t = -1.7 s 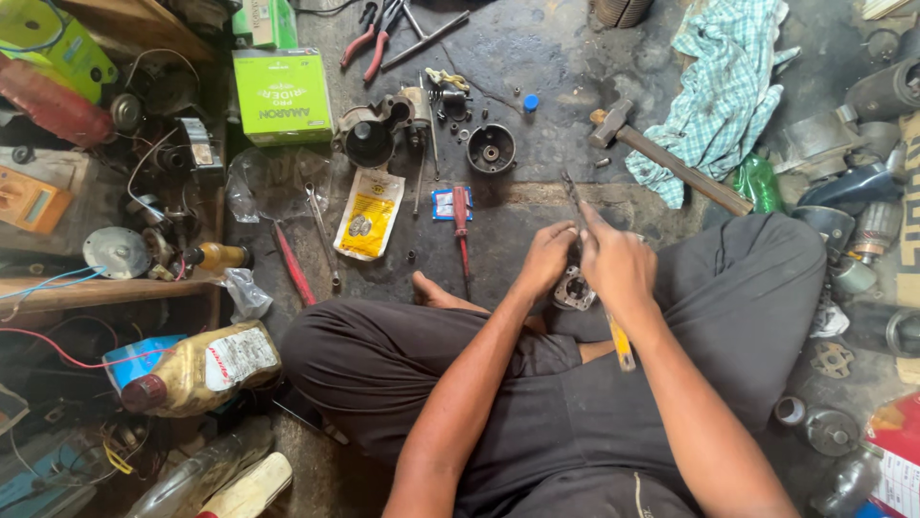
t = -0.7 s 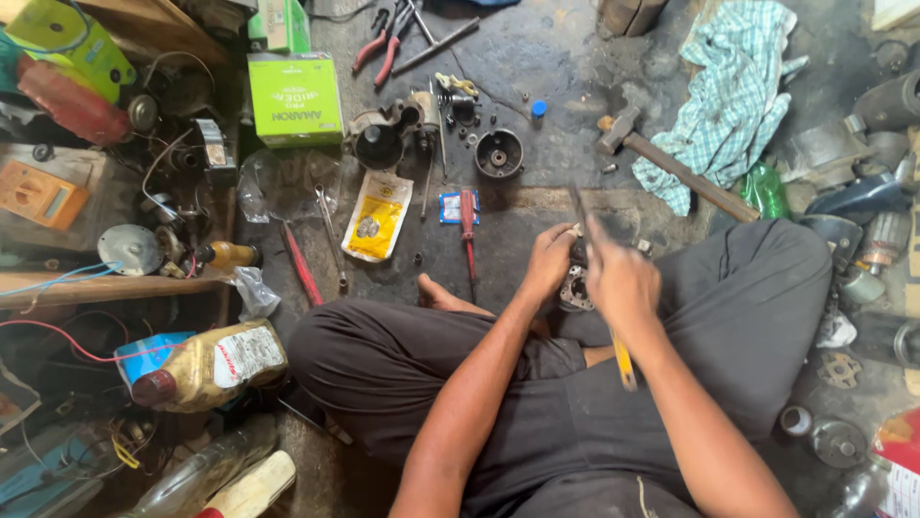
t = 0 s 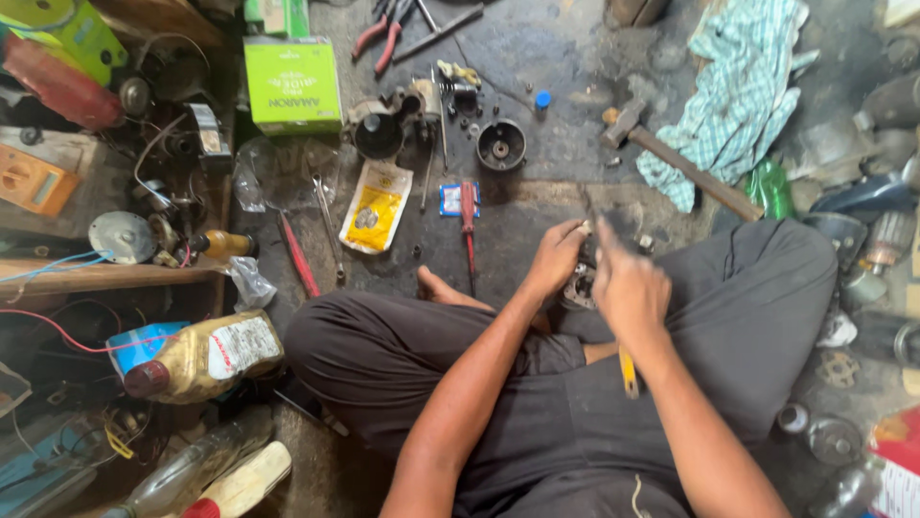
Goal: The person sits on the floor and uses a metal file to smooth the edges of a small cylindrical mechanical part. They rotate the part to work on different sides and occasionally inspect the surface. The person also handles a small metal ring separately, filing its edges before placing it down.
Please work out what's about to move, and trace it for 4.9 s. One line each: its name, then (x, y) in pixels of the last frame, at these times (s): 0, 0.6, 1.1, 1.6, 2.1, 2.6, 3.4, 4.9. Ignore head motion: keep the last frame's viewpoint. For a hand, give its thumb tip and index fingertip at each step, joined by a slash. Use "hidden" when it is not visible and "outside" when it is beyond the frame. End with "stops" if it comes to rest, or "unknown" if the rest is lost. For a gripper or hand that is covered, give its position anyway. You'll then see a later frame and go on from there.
flat metal file blade with yellow end: (608, 291) (601, 278) (605, 296) (605, 293) (692, 353) (669, 320) (638, 303) (610, 291)
right hand: (599, 249)/(596, 212) (594, 247)/(592, 210) (596, 252)/(596, 215) (595, 260)/(595, 225) (665, 294)/(671, 257) (665, 283)/(680, 245) (641, 283)/(661, 246) (605, 255)/(604, 221)

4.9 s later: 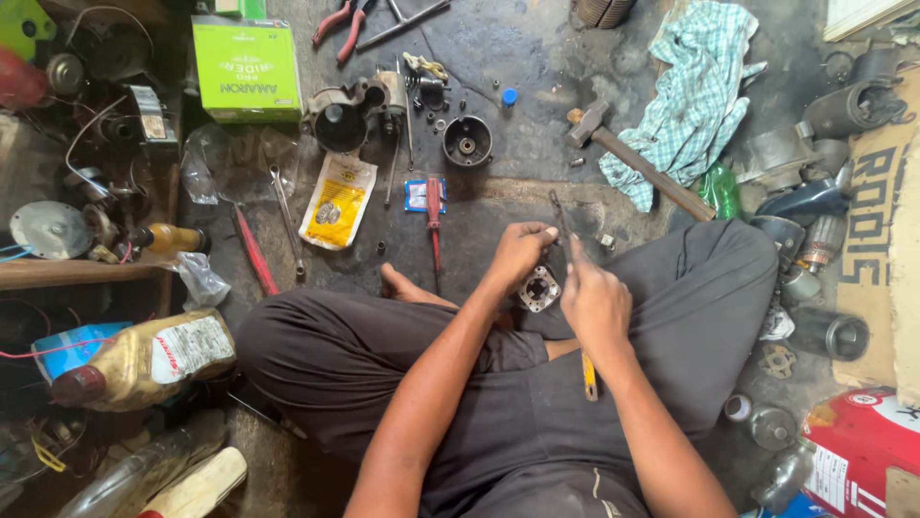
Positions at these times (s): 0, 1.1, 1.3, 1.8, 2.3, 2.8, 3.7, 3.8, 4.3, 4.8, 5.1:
flat metal file blade with yellow end: (575, 295) (578, 276) (589, 303) (578, 284) (568, 264) (583, 299) (569, 292) (568, 269) (570, 281) (567, 303) (568, 292)

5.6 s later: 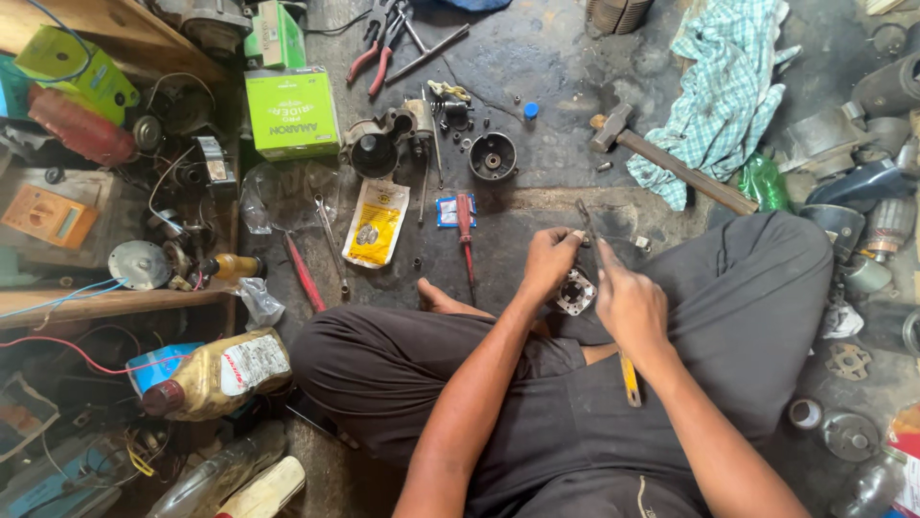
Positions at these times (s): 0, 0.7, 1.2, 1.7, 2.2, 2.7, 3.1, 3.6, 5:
flat metal file blade with yellow end: (609, 302) (607, 298) (606, 301) (613, 302) (608, 305) (601, 284) (597, 282) (602, 298) (605, 287)

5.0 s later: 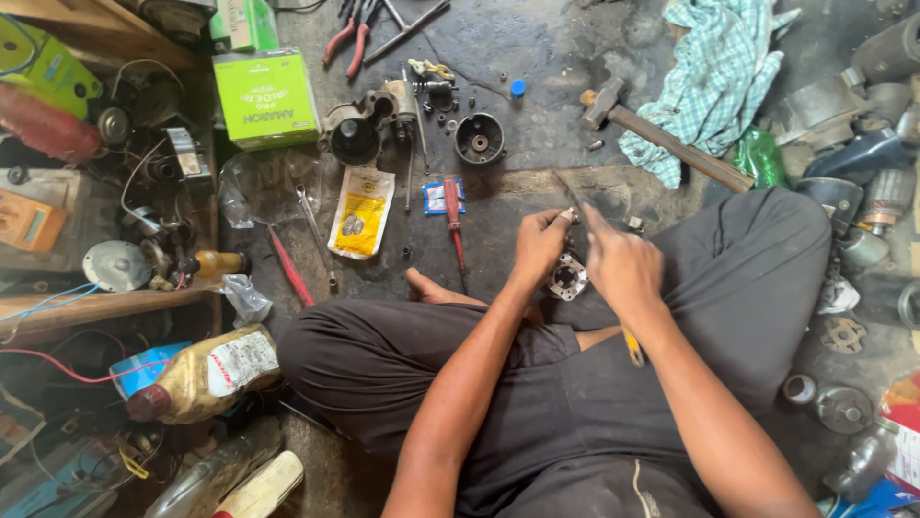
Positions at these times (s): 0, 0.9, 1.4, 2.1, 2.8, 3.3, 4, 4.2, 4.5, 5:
flat metal file blade with yellow end: (601, 268) (592, 252) (598, 268) (594, 247) (596, 265) (593, 247) (606, 286) (597, 256) (604, 269) (600, 249)
right hand: (595, 243)/(587, 208) (586, 231)/(584, 200) (587, 235)/(585, 198) (589, 229)/(589, 192) (590, 238)/(587, 203) (586, 226)/(587, 192) (593, 254)/(589, 218) (589, 231)/(584, 196) (595, 242)/(588, 206) (592, 225)/(585, 193)

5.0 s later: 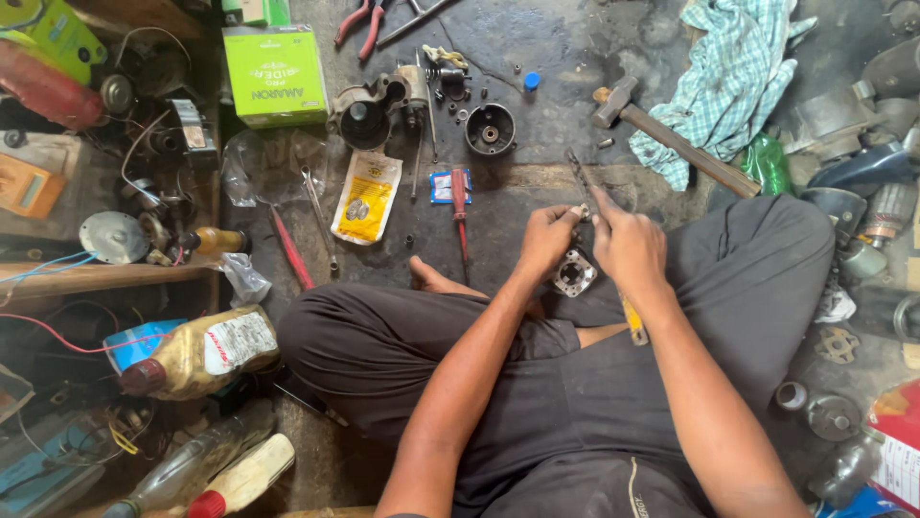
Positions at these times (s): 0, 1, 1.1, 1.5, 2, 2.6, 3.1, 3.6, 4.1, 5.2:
flat metal file blade with yellow end: (607, 248) (611, 275) (607, 266) (610, 282) (606, 271) (605, 271) (605, 258) (608, 279) (600, 257) (681, 250)
left hand: (579, 210)/(587, 214) (575, 209)/(586, 224) (577, 209)/(585, 225) (578, 210)/(583, 227) (580, 209)/(582, 229) (579, 207)/(582, 226) (578, 207)/(581, 225) (576, 204)/(576, 225) (578, 210)/(579, 228) (534, 217)/(539, 217)
right hand: (600, 223)/(595, 191) (601, 246)/(601, 211) (597, 240)/(595, 206) (600, 252)/(596, 216) (597, 246)/(595, 213) (594, 239)/(596, 203) (595, 239)/(591, 201) (594, 237)/(588, 201) (589, 235)/(587, 198) (680, 222)/(684, 187)

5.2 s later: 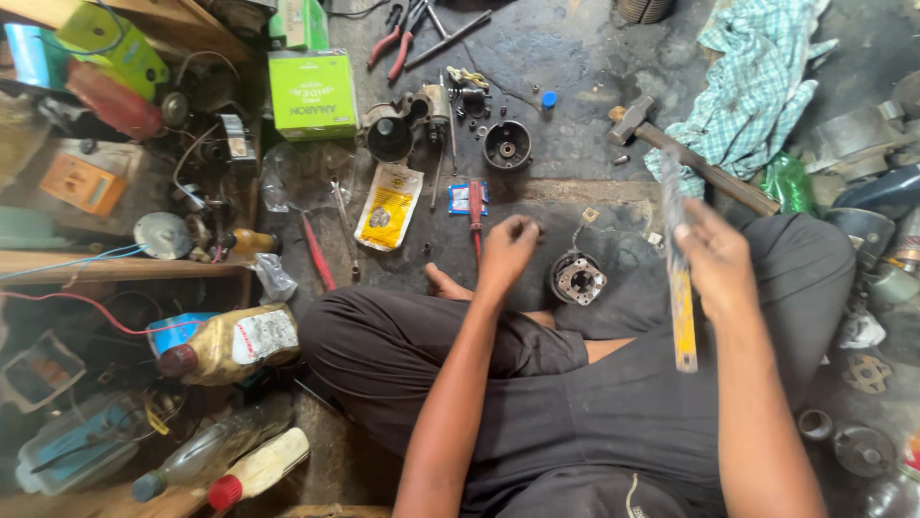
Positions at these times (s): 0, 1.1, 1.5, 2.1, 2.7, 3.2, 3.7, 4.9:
flat metal file blade with yellow end: (678, 260) (660, 284) (628, 298) (624, 300) (615, 252) (610, 214) stops
cylindrical motor part with brush plate and terminal: (578, 278) (588, 293) (587, 290) (588, 296) (595, 277) hidden hidden hidden
left hand: (536, 224)/(542, 225) (594, 234)/(597, 246) (594, 229)/(593, 242) (598, 232)/(589, 247) (597, 221)/(590, 227) (606, 222)/(597, 230) (607, 215)/(605, 219) (609, 211)/(602, 212)
right hand: (676, 233)/(683, 199) (652, 257)/(667, 214) (618, 263)/(624, 224) (615, 265)/(618, 227) (617, 259)/(618, 214) (610, 236)/(615, 191) (612, 234)/(616, 192) (601, 226)/(604, 189)

